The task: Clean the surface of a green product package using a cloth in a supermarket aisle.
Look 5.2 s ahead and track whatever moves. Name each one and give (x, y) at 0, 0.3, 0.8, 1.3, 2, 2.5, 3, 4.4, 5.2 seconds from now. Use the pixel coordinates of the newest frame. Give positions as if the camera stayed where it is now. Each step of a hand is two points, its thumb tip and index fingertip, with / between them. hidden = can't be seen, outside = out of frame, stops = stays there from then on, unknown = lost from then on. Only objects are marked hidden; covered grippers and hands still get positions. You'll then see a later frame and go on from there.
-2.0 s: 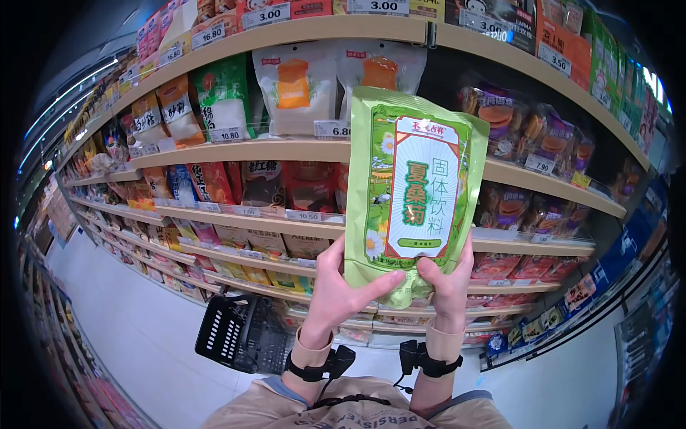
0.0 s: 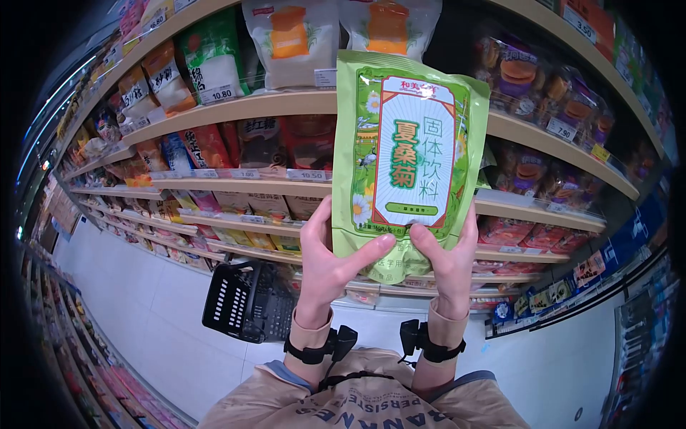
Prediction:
green drink powder pouch: (407, 163) (423, 157) (427, 158) (411, 170) (380, 160) (378, 150) (427, 162) (427, 176) (415, 177)
right hand: (411, 226)/(443, 177) (414, 245)/(456, 183) (417, 249)/(460, 184) (413, 224)/(441, 181) (435, 205)/(436, 181) (439, 201)/(443, 177) (384, 248)/(446, 172) (446, 230)/(450, 199) (444, 210)/(444, 181)

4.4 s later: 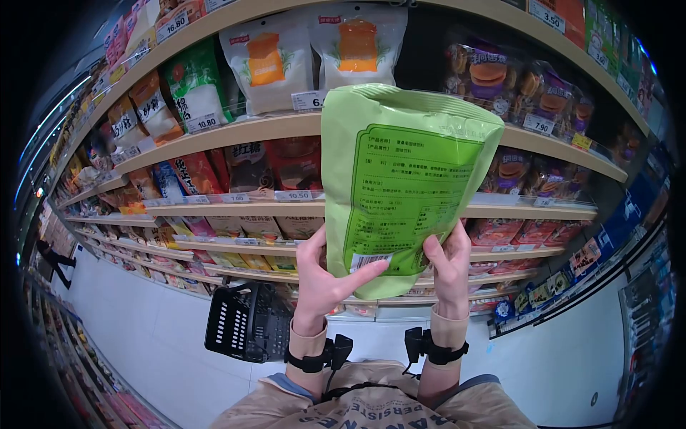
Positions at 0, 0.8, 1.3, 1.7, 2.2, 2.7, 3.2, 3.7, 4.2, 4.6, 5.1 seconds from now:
green drink powder pouch: (403, 188) (393, 190) (399, 186) (398, 188) (399, 190) (410, 187) (407, 202) (403, 202) (392, 205) (395, 204) (411, 192)
left hand: (383, 260)/(366, 228) (384, 253)/(361, 223) (371, 248)/(363, 218) (371, 246)/(364, 214) (375, 256)/(360, 215) (387, 257)/(372, 218) (390, 252)/(378, 220) (360, 241)/(368, 226) (359, 249)/(364, 229) (362, 247)/(365, 229) (383, 260)/(372, 227)
right hand: (426, 238)/(429, 208) (423, 219)/(422, 191) (419, 229)/(432, 201) (421, 232)/(433, 203) (422, 242)/(435, 208) (436, 238)/(444, 208) (439, 229)/(438, 208) (439, 226)/(436, 204) (435, 221)/(429, 202) (452, 216)/(434, 203) (462, 227)/(454, 198)

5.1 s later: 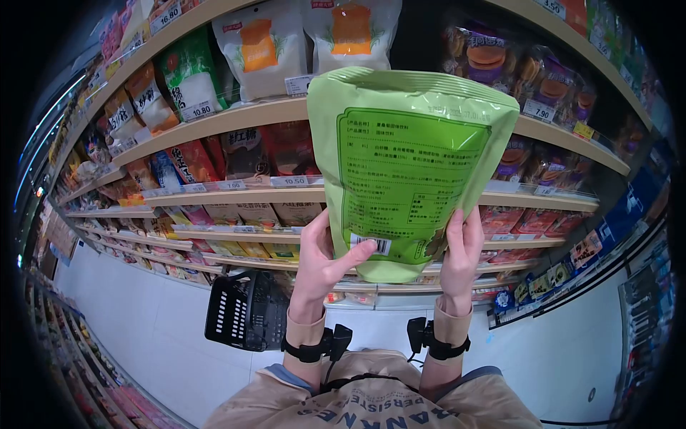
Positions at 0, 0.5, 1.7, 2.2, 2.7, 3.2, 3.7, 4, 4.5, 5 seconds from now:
green drink powder pouch: (404, 174) (403, 172) (411, 184) (365, 200) (293, 185) (272, 197) (263, 198) (298, 196) (359, 207) (353, 204)
reddish-brown cloth with checkered trim: hidden hidden hidden hidden (394, 231) (394, 231) (389, 235) (395, 234) (287, 259) (307, 223)
left hand: (375, 244)/(364, 210) (375, 245)/(365, 211) (340, 221)/(315, 183) (355, 243)/(350, 213) (279, 222)/(282, 200) (268, 236)/(264, 214) (258, 238)/(254, 218) (296, 236)/(288, 215) (369, 252)/(357, 228) (367, 248)/(354, 225)
right hand: (457, 210)/(450, 181) (460, 209)/(450, 182) (407, 225)/(413, 196) (399, 220)/(409, 188) (447, 211)/(447, 207) (386, 235)/(403, 215) (407, 230)/(408, 220) (427, 223)/(427, 212) (396, 219)/(406, 180) (394, 209)/(395, 173)

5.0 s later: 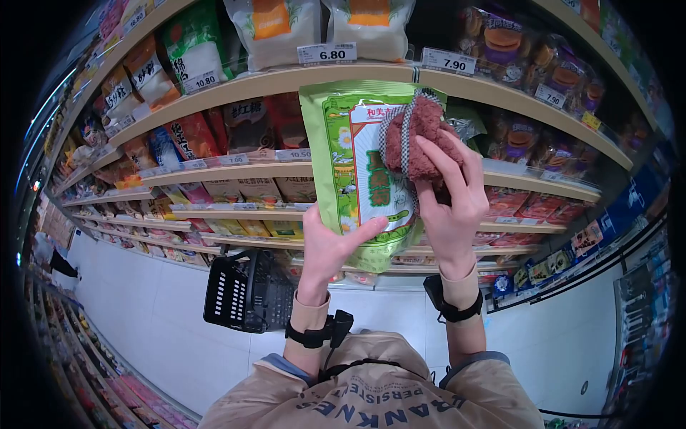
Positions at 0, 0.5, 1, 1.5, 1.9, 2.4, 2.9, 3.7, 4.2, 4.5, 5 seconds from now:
green drink powder pouch: (371, 174) (374, 173) (375, 178) (366, 171) (380, 173) (385, 170) (398, 169) (377, 167) (332, 149) (299, 150) (293, 146)
reddish-brown cloth with checkered trim: (418, 143) (374, 132) (372, 128) (352, 118) (414, 121) (440, 133) (417, 117) (271, 66) (266, 59) (237, 75) (152, 132)
left hand: (385, 220)/(371, 196) (381, 221)/(366, 198) (379, 219)/(365, 202) (372, 215)/(360, 197) (385, 220)/(374, 195) (393, 218)/(378, 192) (399, 219)/(385, 196) (373, 219)/(359, 192) (317, 203)/(315, 178) (287, 198)/(288, 175) (276, 193)/(272, 168)
right hand: (414, 181)/(420, 142) (381, 183)/(403, 141) (409, 146)/(423, 122) (397, 185)/(393, 131) (434, 178)/(428, 128) (408, 172)/(433, 133) (380, 166)/(381, 116) (373, 137)/(359, 92) (391, 98)/(405, 64) (367, 102)/(372, 64) (234, 188)/(212, 161)

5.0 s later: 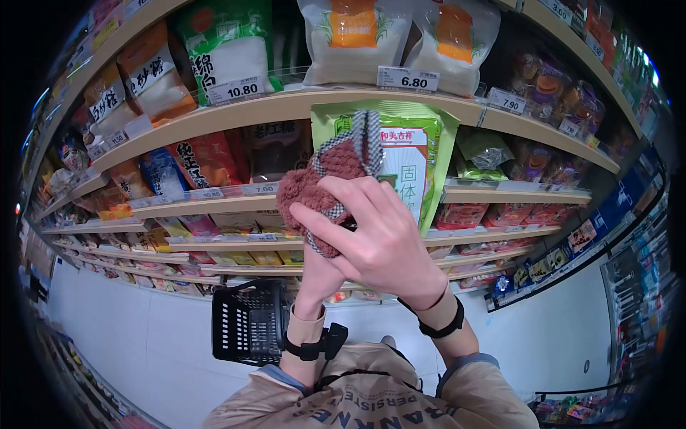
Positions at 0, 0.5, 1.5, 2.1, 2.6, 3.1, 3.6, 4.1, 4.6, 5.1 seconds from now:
reddish-brown cloth with checkered trim: (327, 188) (451, 165) (336, 210) (423, 191) (374, 186) (422, 168) (416, 191) (374, 208) (380, 195) (456, 164)
left hand: (366, 238)/(355, 209) (376, 239)/(366, 211) (365, 238)/(351, 210) (373, 245)/(360, 213) (370, 246)/(363, 220) (390, 249)/(369, 219) (380, 246)/(363, 214) (378, 244)/(366, 213) (376, 243)/(365, 208) (379, 247)/(369, 218)
right hand: (335, 242)/(308, 209) (438, 181)/(446, 150) (342, 250)/(331, 221) (410, 214)/(412, 185) (363, 227)/(353, 191) (404, 194)/(408, 154) (405, 215)/(403, 183) (378, 236)/(370, 200) (381, 230)/(371, 190) (446, 176)/(451, 147)

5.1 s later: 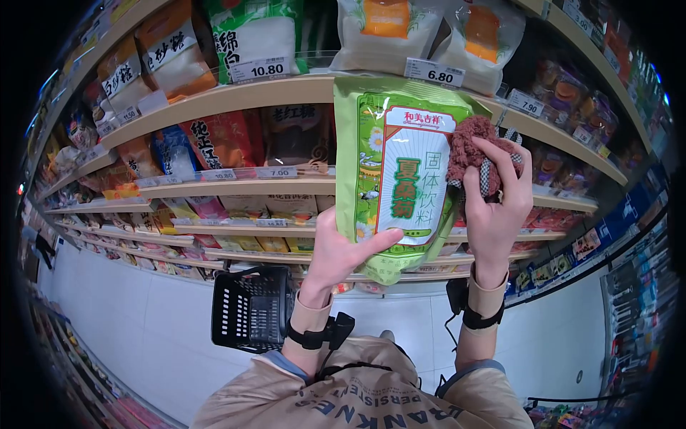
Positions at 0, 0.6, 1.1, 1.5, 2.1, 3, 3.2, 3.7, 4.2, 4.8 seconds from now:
green drink powder pouch: (404, 175) (404, 182) (402, 180) (403, 179) (394, 172) (393, 167) (389, 164) (379, 162) (399, 170) (432, 193)
reddish-brown cloth with checkered trim: (480, 158) (430, 131) (469, 167) (371, 182) (434, 185) (450, 211) (418, 228) (415, 257) (474, 223) (497, 235)
left hand: (399, 235)/(390, 206) (399, 239)/(385, 208) (401, 232)/(390, 205) (394, 232)/(380, 202) (399, 228)/(384, 200) (331, 180)/(372, 176) (326, 175)/(370, 173) (318, 179)/(351, 167) (331, 179)/(363, 170) (381, 192)/(389, 190)
right hand: (470, 169)/(477, 140) (427, 163)/(428, 117) (445, 188)/(457, 156) (377, 215)/(363, 178) (414, 212)/(420, 174) (432, 241)/(430, 212) (404, 260)/(393, 231) (405, 284)/(400, 273) (468, 215)/(469, 193) (472, 217)/(474, 211)

